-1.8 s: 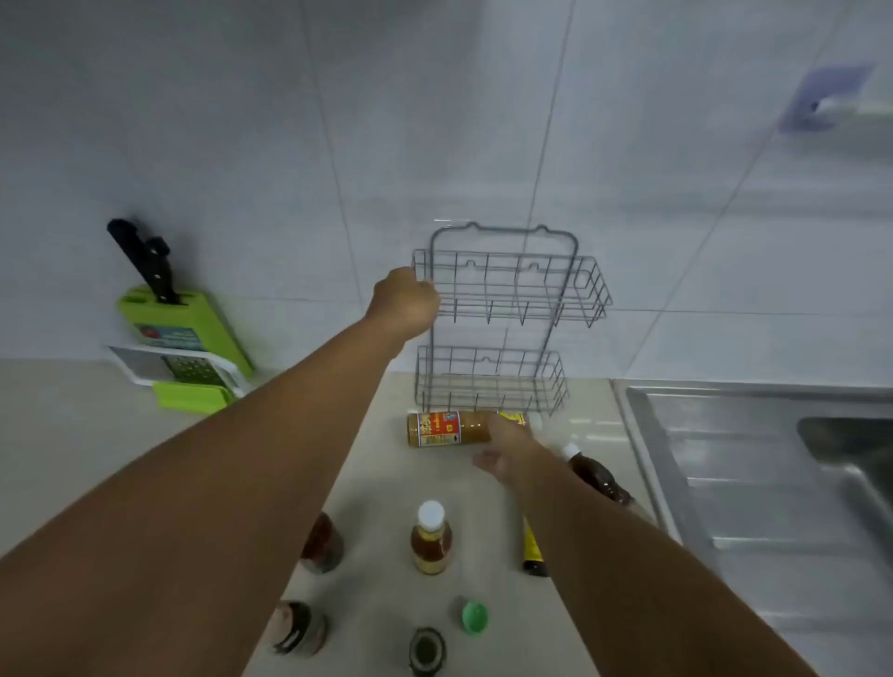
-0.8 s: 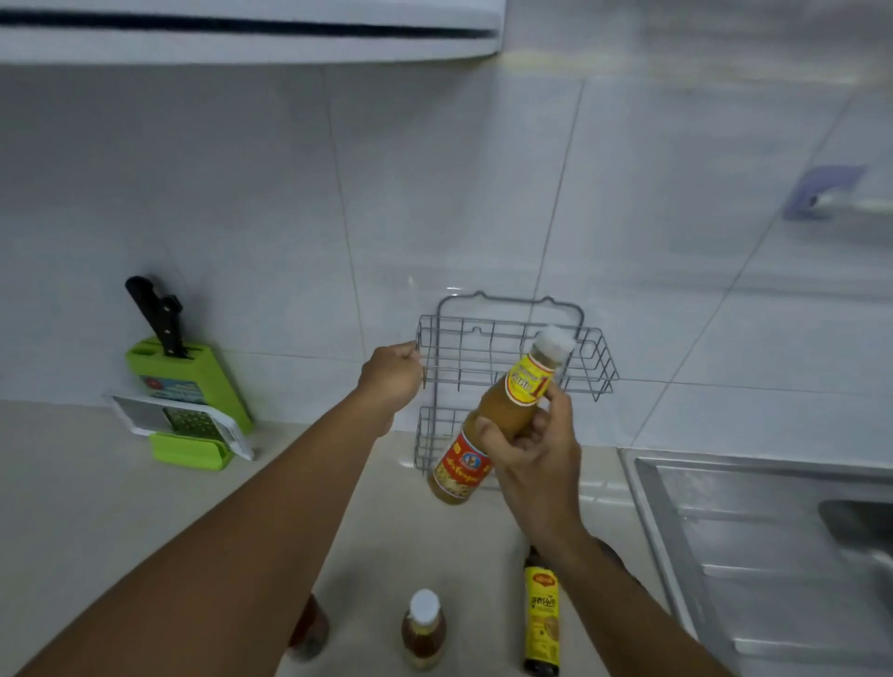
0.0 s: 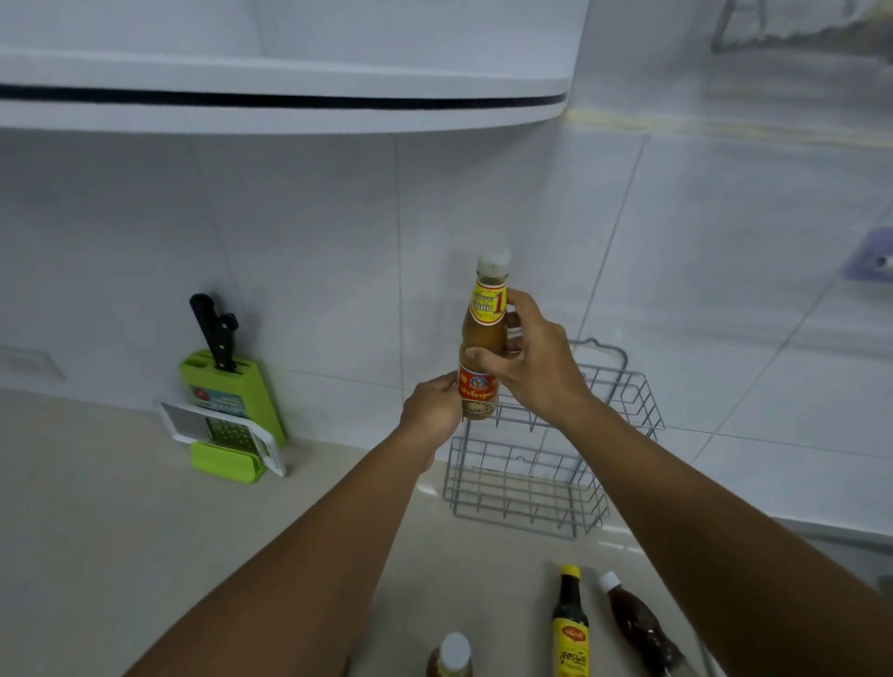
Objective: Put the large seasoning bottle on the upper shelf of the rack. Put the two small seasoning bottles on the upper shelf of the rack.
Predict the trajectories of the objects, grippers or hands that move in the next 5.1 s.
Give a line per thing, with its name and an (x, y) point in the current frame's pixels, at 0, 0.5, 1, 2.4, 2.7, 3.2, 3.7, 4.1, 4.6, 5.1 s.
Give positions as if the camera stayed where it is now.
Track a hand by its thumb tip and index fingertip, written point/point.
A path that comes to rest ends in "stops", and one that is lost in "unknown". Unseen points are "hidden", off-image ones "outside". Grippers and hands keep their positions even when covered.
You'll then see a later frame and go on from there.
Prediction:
dark seasoning bottle with yellow cap and label: (571, 635) (571, 635) (571, 635) (586, 338) (558, 349) (550, 359) (536, 368) (539, 372) (523, 363) (523, 363)
brown seasoning bottle with white cap: (646, 632) (646, 632) (646, 632) (660, 335) (596, 344) (575, 367) (564, 367) (566, 364) stops
large chili sauce bottle with gold cap: (333, 666) (333, 666) (333, 666) (333, 666) (333, 666) (333, 666) (333, 666) (333, 666) (333, 666) (294, 660)
left hand: (456, 380)/(464, 373) (440, 398)/(455, 403) (604, 515)/(595, 506) (598, 357)/(579, 304) (561, 372)/(547, 323) (563, 357)/(546, 338) (545, 347)/(522, 326) (518, 369)/(515, 353) (272, 522)/(307, 515) outside/(322, 651)
right hand: (469, 352)/(494, 293) (469, 367)/(503, 308) (650, 486)/(635, 469) (648, 351)/(682, 308) (582, 361)/(605, 322) (563, 382)/(586, 347) (557, 383)/(576, 346) (554, 392)/(578, 355) (395, 530)/(387, 498) (284, 650)/(295, 605)

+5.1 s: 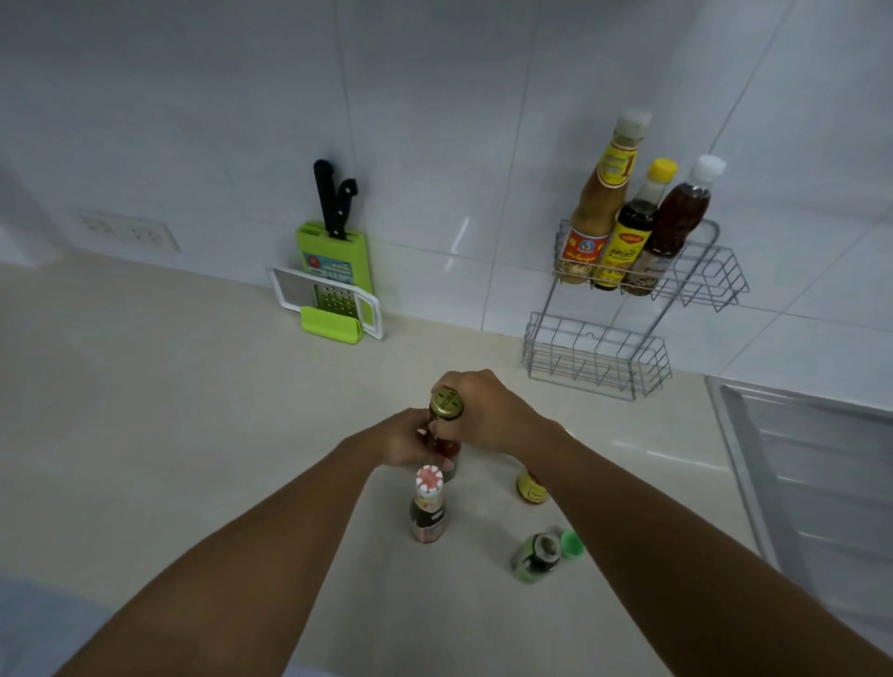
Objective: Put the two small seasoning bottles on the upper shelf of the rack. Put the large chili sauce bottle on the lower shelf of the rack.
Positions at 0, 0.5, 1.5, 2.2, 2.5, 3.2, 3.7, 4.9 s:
large chili sauce bottle with gold cap: (442, 436) (455, 358) (607, 299) (599, 306) (598, 292) (579, 323) (560, 320) (557, 321)
left hand: (446, 470)/(448, 445) (479, 375)/(478, 364) (660, 301)/(622, 306) (632, 313)/(613, 302) (618, 315)/(607, 285) (527, 357)/(518, 339) (534, 352)/(537, 352) (520, 392)/(532, 371)
right hand: (436, 428)/(437, 403) (475, 301)/(491, 306) (669, 176)/(659, 219) (676, 191)/(664, 242) (630, 251)/(619, 268) (579, 333)/(590, 310) (553, 305)/(563, 298) (578, 343)/(571, 341)

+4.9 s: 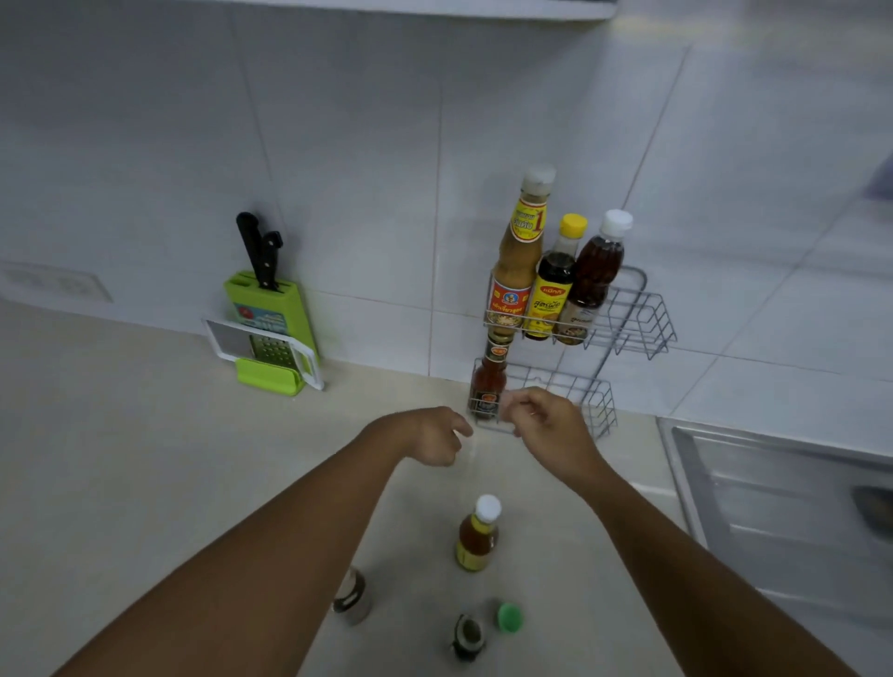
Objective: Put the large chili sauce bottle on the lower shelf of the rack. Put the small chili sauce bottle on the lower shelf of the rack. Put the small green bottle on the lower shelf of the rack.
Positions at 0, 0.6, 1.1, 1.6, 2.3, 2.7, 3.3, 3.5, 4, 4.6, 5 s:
small chili sauce bottle with white cap and yellow label: (477, 535) (489, 471) (534, 419) (546, 421) (571, 416) (553, 387) (522, 389) stops
left hand: (448, 455)/(466, 429) (510, 539)/(500, 466) (516, 460)/(522, 401) (546, 471)/(543, 418) (524, 456)/(504, 404) (481, 423)/(467, 393) (484, 413)/(487, 395) (480, 415)/(485, 391) (471, 423)/(459, 399) (449, 577)/(482, 533) outside/(478, 638)
right hand: (503, 403)/(498, 400) (502, 469)/(510, 446) (601, 379)/(592, 409) (600, 370)/(601, 395) (575, 405)/(577, 402) (543, 397)/(558, 371) (512, 387)/(529, 371) (510, 387)/(529, 369) (532, 404)/(552, 374) (530, 606)/(511, 560) (512, 658)/(505, 616)

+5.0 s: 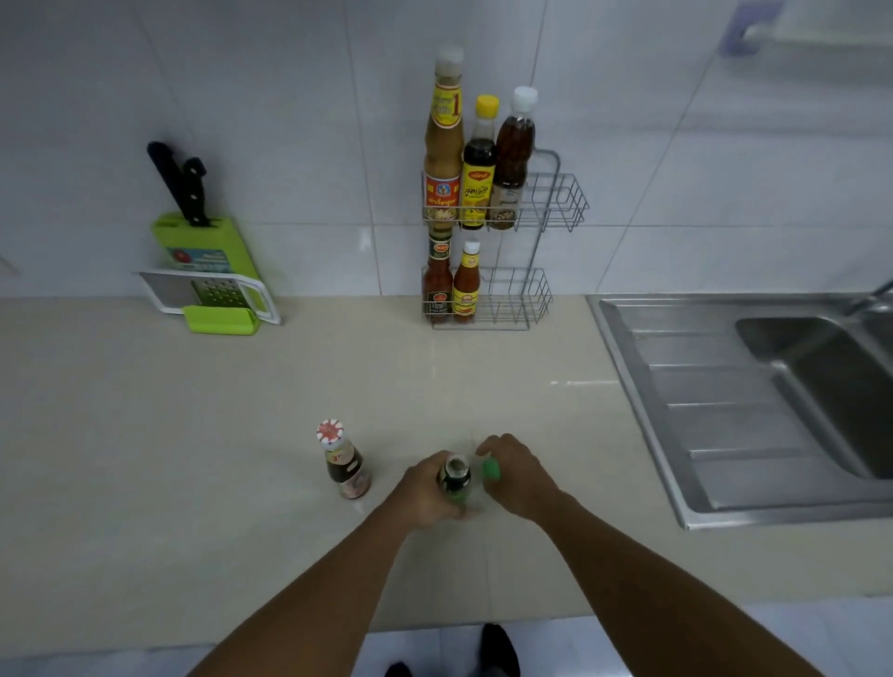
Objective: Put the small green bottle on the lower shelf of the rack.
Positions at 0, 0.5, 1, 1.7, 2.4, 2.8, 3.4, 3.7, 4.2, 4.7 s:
small dark bottle with green label: (455, 482) (474, 427) (483, 369) (497, 338) (501, 318) (511, 309) (523, 265) (505, 276) (493, 287) (491, 291)
green bottle cap: (490, 468) (497, 392) (510, 323) hidden hidden hidden (543, 263) (515, 266) (495, 273) (494, 276)
left hand: (469, 516)/(464, 472) (487, 444)/(490, 430) (497, 394)/(497, 384) (520, 343)/(522, 340) (526, 334)/(516, 324) (524, 316)/(508, 287) (457, 317)/(433, 289) (444, 315)/(424, 292) stops
right hand: (493, 482)/(483, 456) (508, 402)/(488, 376) (513, 333)/(498, 317) (507, 256)/(542, 288) (524, 264)/(545, 295) (526, 262)/(538, 300) (518, 265)/(530, 259) (493, 275)/(507, 272) (480, 297)/(492, 283) (487, 303)/(494, 292)

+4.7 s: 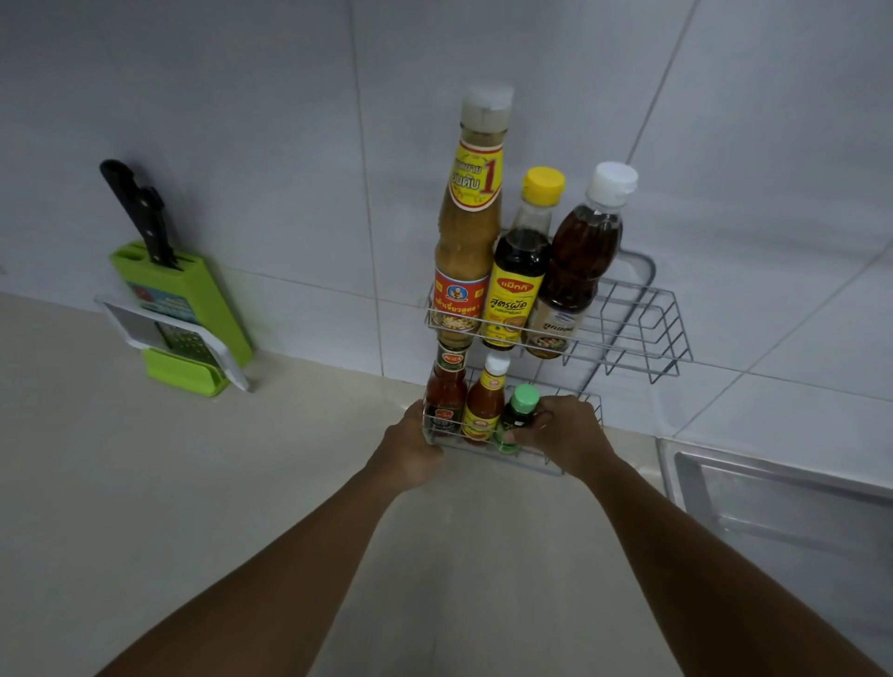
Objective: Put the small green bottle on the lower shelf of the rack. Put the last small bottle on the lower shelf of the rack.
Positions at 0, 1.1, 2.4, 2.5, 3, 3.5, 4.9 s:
small dark sauce bottle with red-and-white cap: hidden outside outside outside outside (599, 534) (555, 415)
left hand: (437, 448)/(428, 400) outside/(197, 665) outside/(345, 566) outside/(368, 660) (421, 667)/(410, 537) (526, 602)/(492, 465) (435, 440)/(434, 403)
right hand: (505, 438)/(521, 419) outside/(176, 673) (493, 506)/(467, 545) (481, 513)/(449, 541) (545, 502)/(535, 530) (580, 477)/(580, 483) (537, 423)/(557, 404)

